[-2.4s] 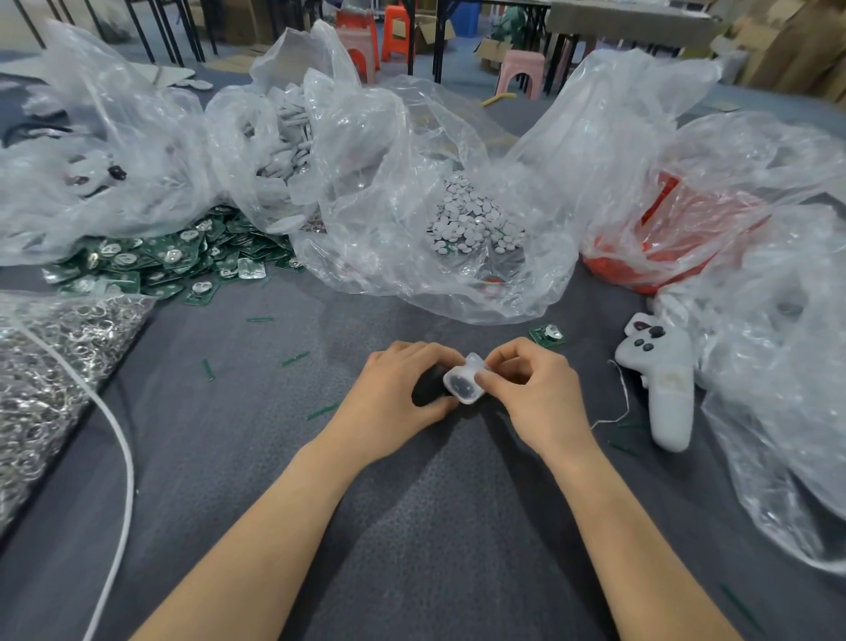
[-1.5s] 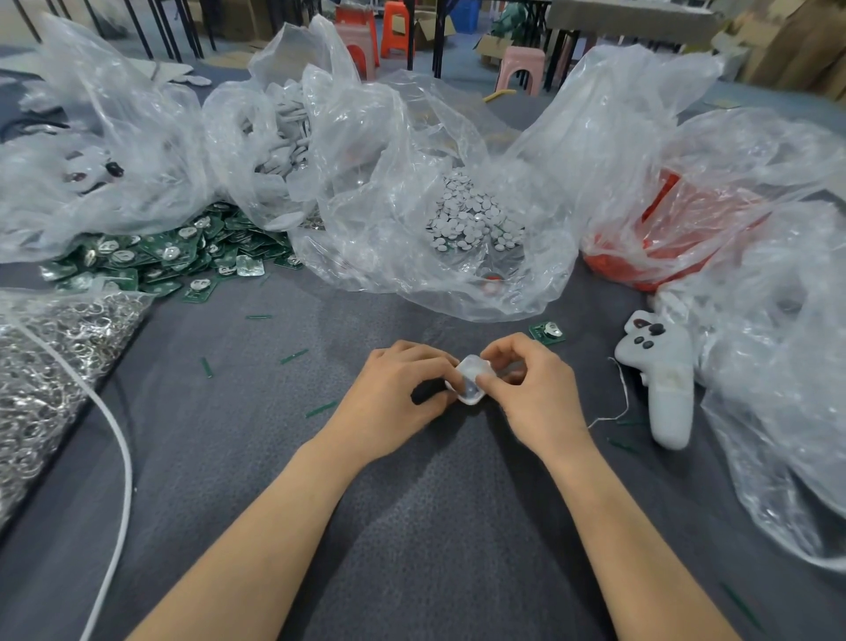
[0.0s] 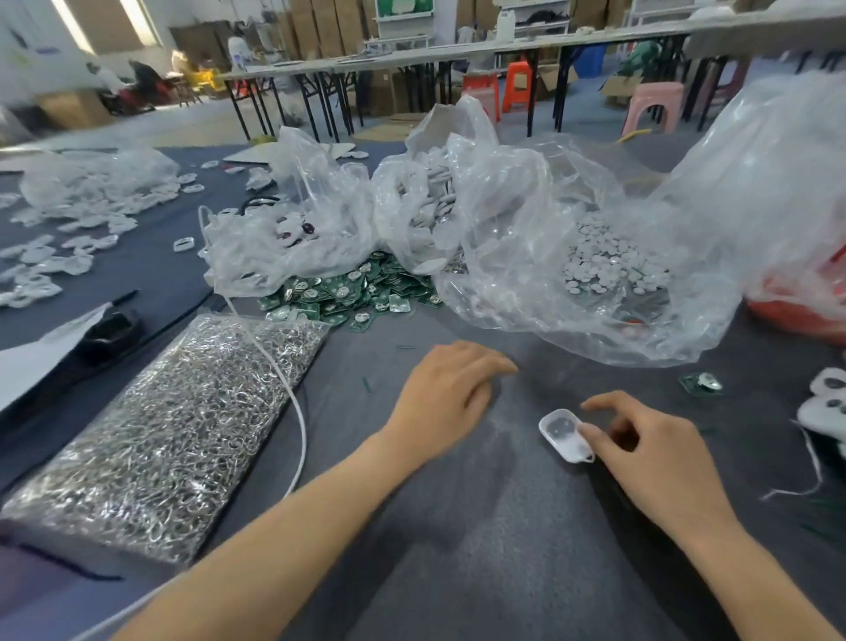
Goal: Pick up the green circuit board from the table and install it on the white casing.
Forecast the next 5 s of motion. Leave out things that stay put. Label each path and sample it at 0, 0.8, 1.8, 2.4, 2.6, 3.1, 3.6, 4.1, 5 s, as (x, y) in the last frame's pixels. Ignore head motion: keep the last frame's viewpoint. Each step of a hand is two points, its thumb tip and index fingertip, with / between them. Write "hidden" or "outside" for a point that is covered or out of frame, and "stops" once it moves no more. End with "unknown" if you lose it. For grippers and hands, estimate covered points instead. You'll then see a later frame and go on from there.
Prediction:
translucent white silicone pad: (562, 430) (566, 434) (566, 434) (569, 431) (563, 436) (564, 438) (576, 440) hidden hidden
green circuit board with coin cell: hidden (582, 449) (574, 404) (602, 401) (627, 404) (618, 441) (620, 424) (590, 429) (568, 438)
left hand: (474, 379)/(507, 368) (531, 368)/(560, 356) (550, 400)/(551, 392) (578, 424)/(572, 407) (589, 466)/(570, 398) (517, 420)/(537, 377) (578, 465)/(565, 388) (575, 465)/(568, 393) (578, 465)/(570, 405)
right hand: (575, 426)/(579, 412) (595, 401)/(593, 404) (592, 402)/(587, 392) (614, 398)/(623, 378) (636, 389)/(643, 382) (615, 415)/(608, 406) (618, 407)/(621, 398) (601, 408)/(600, 403) (577, 418)/(580, 416)

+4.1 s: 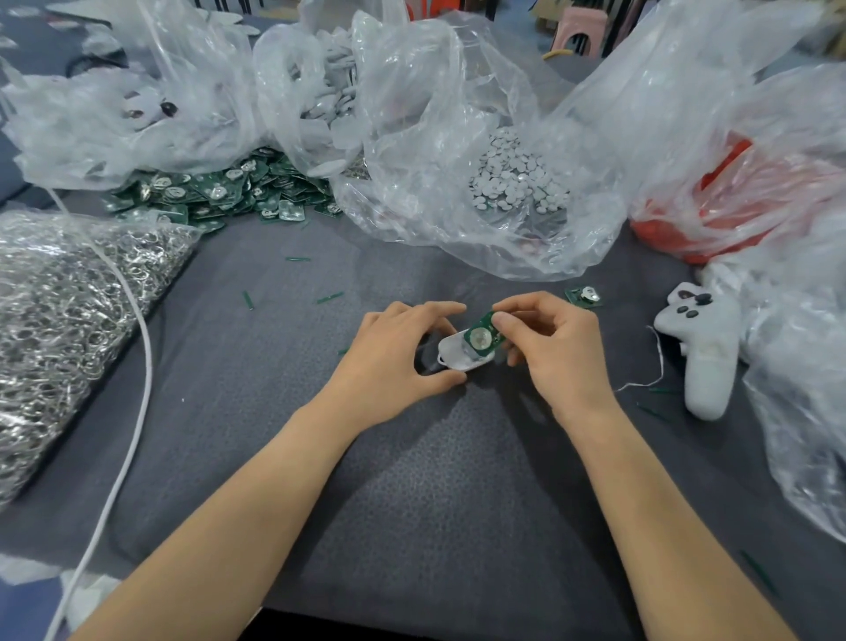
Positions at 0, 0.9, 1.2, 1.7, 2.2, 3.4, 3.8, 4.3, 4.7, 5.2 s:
white casing with key loop: (464, 352) (461, 351) (462, 351) (462, 351) (464, 351) (465, 353) (468, 351) (477, 332) (482, 322) (474, 324)
green circuit board with coin cell: (482, 337) (462, 348) (465, 348) (463, 349) (467, 347) (468, 352) (470, 350) (478, 332) (483, 323) (473, 324)
left hand: (467, 373)/(464, 304) (469, 372)/(466, 316) (470, 374)/(450, 342) (471, 373)/(452, 339) (471, 374)/(452, 347) (473, 376)/(462, 349) (473, 373)/(460, 349) (473, 364)/(466, 343) (485, 348)/(475, 324) (467, 326)/(474, 320)
right hand: (494, 318)/(493, 312) (472, 329)/(474, 326) (474, 331)/(475, 327) (473, 331)/(474, 328) (478, 329)/(477, 328) (476, 333)/(478, 331) (475, 335)/(479, 335) (491, 328)/(493, 303) (495, 320)/(486, 305) (487, 321)/(486, 306)

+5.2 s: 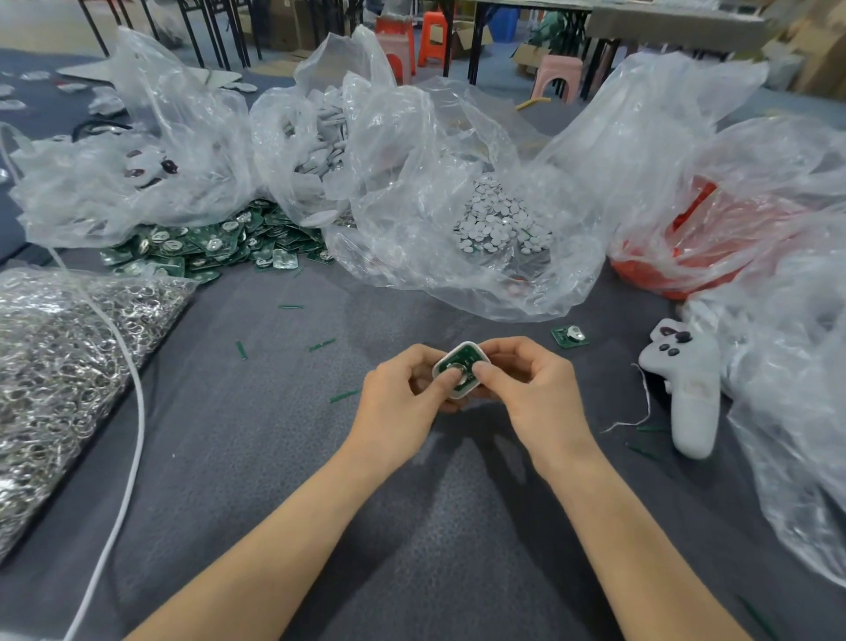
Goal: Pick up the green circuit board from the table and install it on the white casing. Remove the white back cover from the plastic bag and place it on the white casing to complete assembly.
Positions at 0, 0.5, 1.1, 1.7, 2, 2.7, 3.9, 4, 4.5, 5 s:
white casing with key loop: (461, 370) (462, 369) (466, 379) (461, 381) (463, 378) (456, 384) (454, 383) (459, 379) (457, 350) (434, 362)
green circuit board with coin cell: (461, 369) (462, 367) (467, 380) (463, 380) (465, 379) (457, 387) (458, 386) (463, 383) (461, 362) (438, 371)
white shell with two holes: hidden hidden hidden hidden hidden (290, 169) (311, 324) stops
left hand: (456, 371)/(462, 365) (458, 373)/(460, 371) (465, 381)/(464, 381) (460, 377)/(454, 381) (319, 192)/(327, 184) (312, 177)/(309, 160) (309, 233)/(324, 223) (315, 179)/(326, 174) (300, 124)/(292, 136) (377, 324)/(394, 309)
right hand: (474, 365)/(473, 351) (469, 362)/(473, 352) (470, 365)/(465, 360) (469, 371)/(468, 359) (474, 369)/(468, 354) (463, 375)/(453, 355) (467, 366)/(457, 360) (469, 367)/(457, 360) (454, 349)/(444, 356) (447, 362)/(445, 340)

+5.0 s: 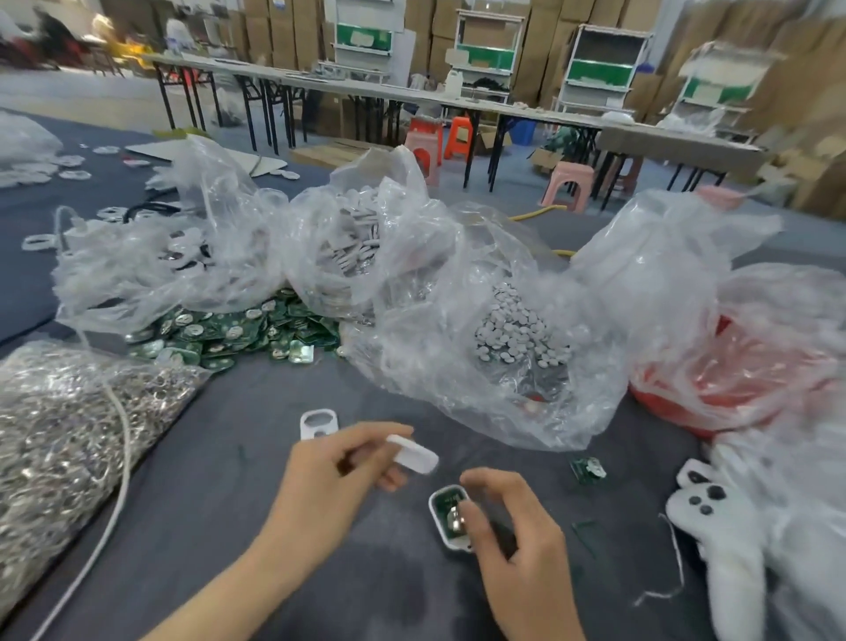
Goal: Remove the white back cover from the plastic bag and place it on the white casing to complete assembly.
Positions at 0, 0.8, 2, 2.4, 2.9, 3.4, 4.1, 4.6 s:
white casing with key loop: (452, 517) (472, 576) (472, 576) (472, 576) (476, 545) (475, 538) (480, 565) (479, 566)
green circuit board with coin cell: (452, 515) (459, 548) hidden hidden (472, 526) (474, 522) hidden hidden
white back cover: (412, 455) (461, 499) (475, 503) (479, 502) (530, 522) (544, 517) (487, 543) (483, 540)
left hand: (391, 449)/(411, 438) (440, 490)/(447, 487) (454, 494)/(479, 491) (456, 499)/(456, 486) (453, 516)/(456, 461) (481, 557)/(459, 465) (475, 565)/(483, 507) (478, 558)/(479, 507)
right hand: (463, 503)/(462, 479) (479, 522)/(474, 484) (456, 526)/(494, 464) (465, 523)/(488, 464) (547, 523)/(524, 484) (530, 540)/(539, 484) (473, 578)/(477, 521) (477, 568)/(474, 518)

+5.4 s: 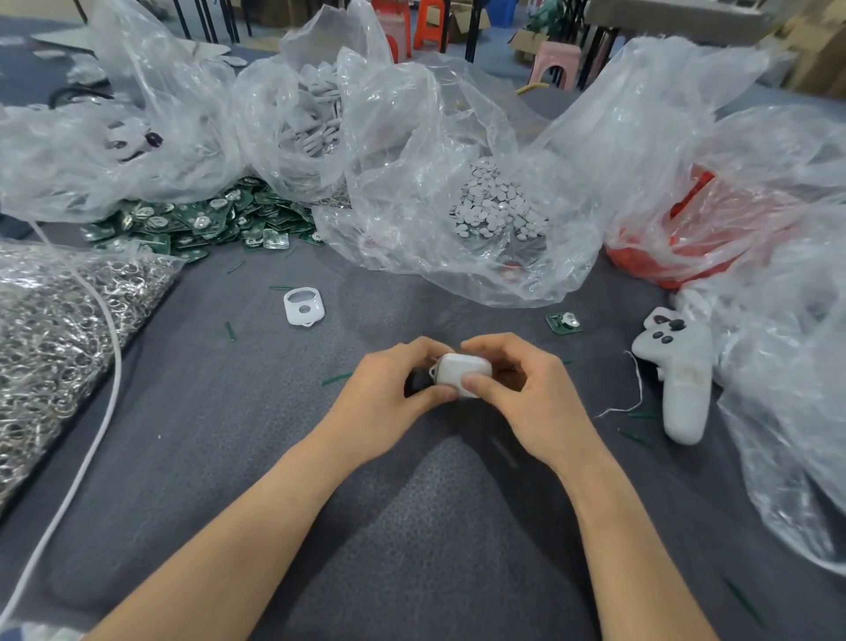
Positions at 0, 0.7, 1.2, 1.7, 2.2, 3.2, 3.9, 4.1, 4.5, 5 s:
white casing with key loop: (461, 378) (457, 360) (459, 369) (460, 362) (459, 390) (443, 355) (457, 352) (459, 354) (448, 350) (446, 360)
white back cover: (464, 373) (458, 354) (459, 365) (460, 360) (460, 388) (439, 356) hidden hidden hidden hidden
left hand: (454, 392)/(458, 361) (448, 364)/(447, 353) (449, 347)/(441, 367) (443, 344)/(445, 358) (457, 354)/(442, 375) (431, 331)/(457, 329) (451, 345)/(483, 340) (450, 346)/(480, 343) (445, 347)/(460, 349) (445, 350)/(456, 359)
right hand: (460, 381)/(457, 353) (470, 351)/(466, 328) (467, 358)/(463, 334) (466, 340)/(457, 338) (460, 348)/(451, 367) (458, 348)/(454, 363) (449, 364)/(441, 369) (456, 366)/(442, 364) (445, 362)/(435, 364) (447, 360)/(434, 371)

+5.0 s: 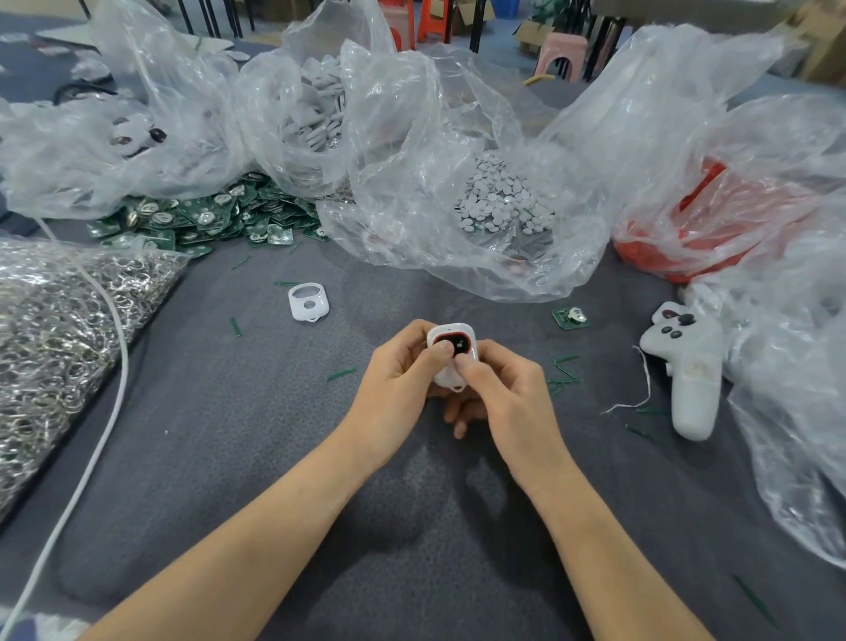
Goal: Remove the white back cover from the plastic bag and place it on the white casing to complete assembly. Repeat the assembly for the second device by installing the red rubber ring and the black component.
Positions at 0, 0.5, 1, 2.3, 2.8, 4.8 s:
white casing with key loop: (452, 355) (468, 367) (463, 367) (473, 367) (473, 367) hidden
left hand: (451, 346)/(461, 354) (463, 353)/(485, 349) (458, 355)/(478, 349) (494, 362)/(511, 341) (494, 358)/(505, 354) (476, 356)/(495, 366)
right hand: (453, 355)/(439, 366) (473, 352)/(443, 355) (469, 356)/(450, 373) (708, 225)/(692, 217) (726, 197)/(710, 201) (769, 310)/(775, 311)

